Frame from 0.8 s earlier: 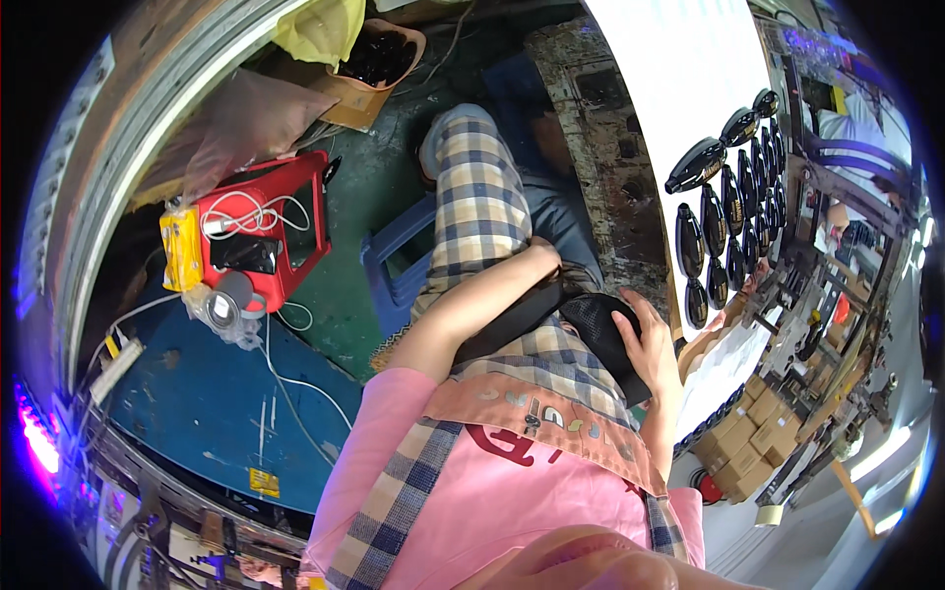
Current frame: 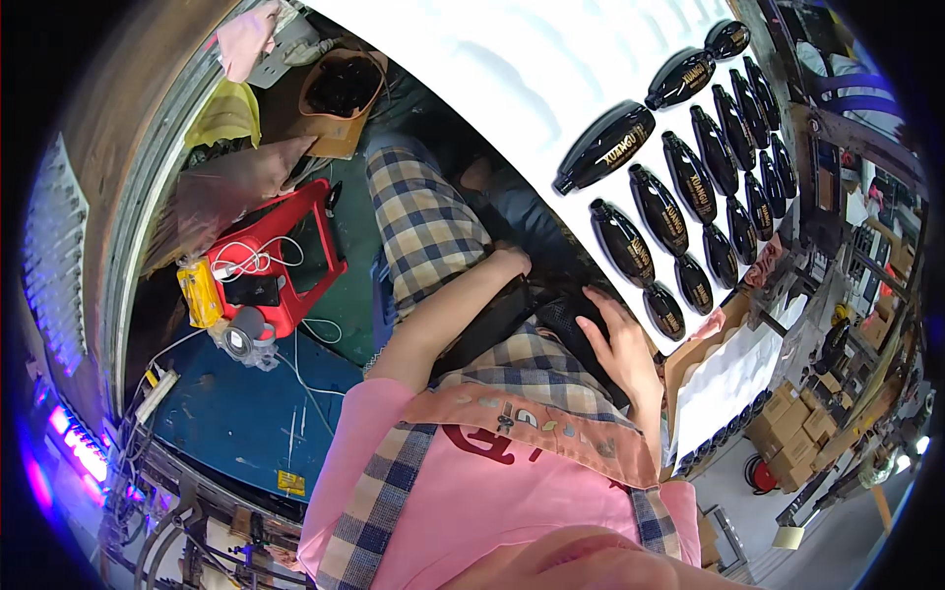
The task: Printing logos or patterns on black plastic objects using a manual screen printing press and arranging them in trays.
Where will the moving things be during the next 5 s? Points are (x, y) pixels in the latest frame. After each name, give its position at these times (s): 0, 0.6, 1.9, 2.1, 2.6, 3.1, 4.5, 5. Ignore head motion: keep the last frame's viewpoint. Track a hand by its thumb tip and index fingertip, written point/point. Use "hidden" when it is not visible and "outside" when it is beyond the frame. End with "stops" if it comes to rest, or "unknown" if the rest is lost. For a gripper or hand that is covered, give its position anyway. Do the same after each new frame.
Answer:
glossy black plastic shell: hidden hidden (833, 366) (833, 366) (833, 366) (851, 323) outside outside
glossy black plastic shell: hidden hidden (733, 504) (733, 504) (737, 496) (839, 411) hidden hidden
glossy black plastic shell: hidden hidden (729, 463) (729, 463) (729, 463) (729, 463) (729, 463) (705, 452)
left hand: (524, 271)/(516, 267) (534, 268)/(524, 263) (586, 349)/(586, 344) (716, 391)/(718, 385) (836, 256)/(846, 246) (888, 257)/(882, 240) outside (850, 197)/(856, 188)
right hand: (587, 321)/(595, 292) (576, 327)/(588, 300) (737, 429)/(746, 427) (705, 450)/(714, 462) (710, 465)/(714, 462) (816, 362)/(829, 348) (734, 439)/(741, 440) (706, 439)/(705, 443)

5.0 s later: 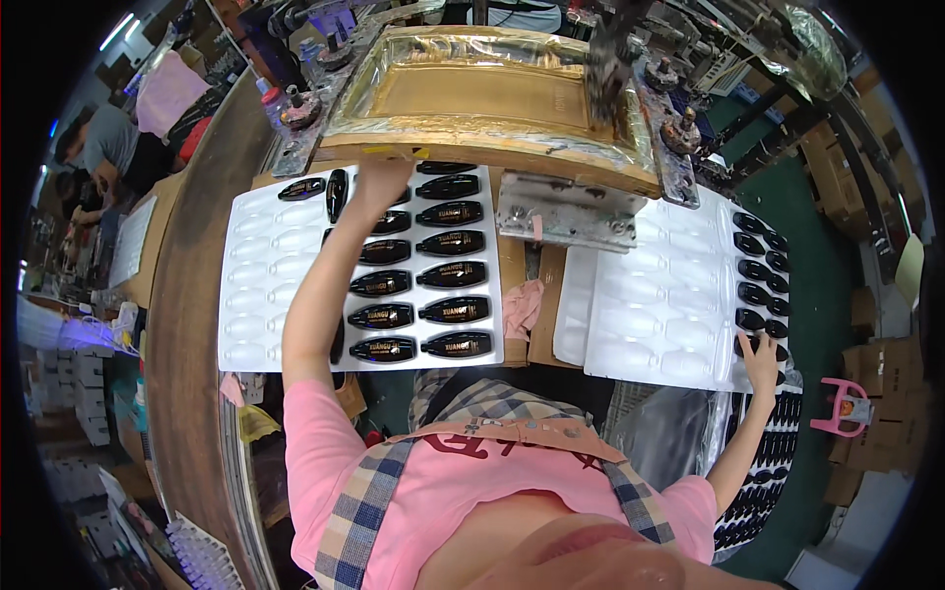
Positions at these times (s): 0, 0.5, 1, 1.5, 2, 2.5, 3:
glossy black plastic shell: hidden (566, 186) (338, 178) (272, 209) (282, 213) (276, 231) (276, 231)
glossy black plastic shell: (749, 344) (680, 218) (579, 184) (577, 181) stops
glossy black plastic shell: (750, 319) (750, 319) (750, 319) (750, 319) (750, 319) (751, 315) (621, 211)
left hand: (407, 144)/(407, 130) (522, 92)/(527, 85) (315, 152)/(323, 153) (253, 193)/(263, 197) (270, 194)/(272, 201) (305, 175)/(301, 175) (522, 103)/(526, 92)
right hand: (745, 332)/(760, 332) (673, 238)/(684, 207) (570, 202)/(582, 170) (743, 287)/(767, 269) (746, 314)/(770, 316) (759, 307)/(766, 301) (650, 216)/(666, 187)

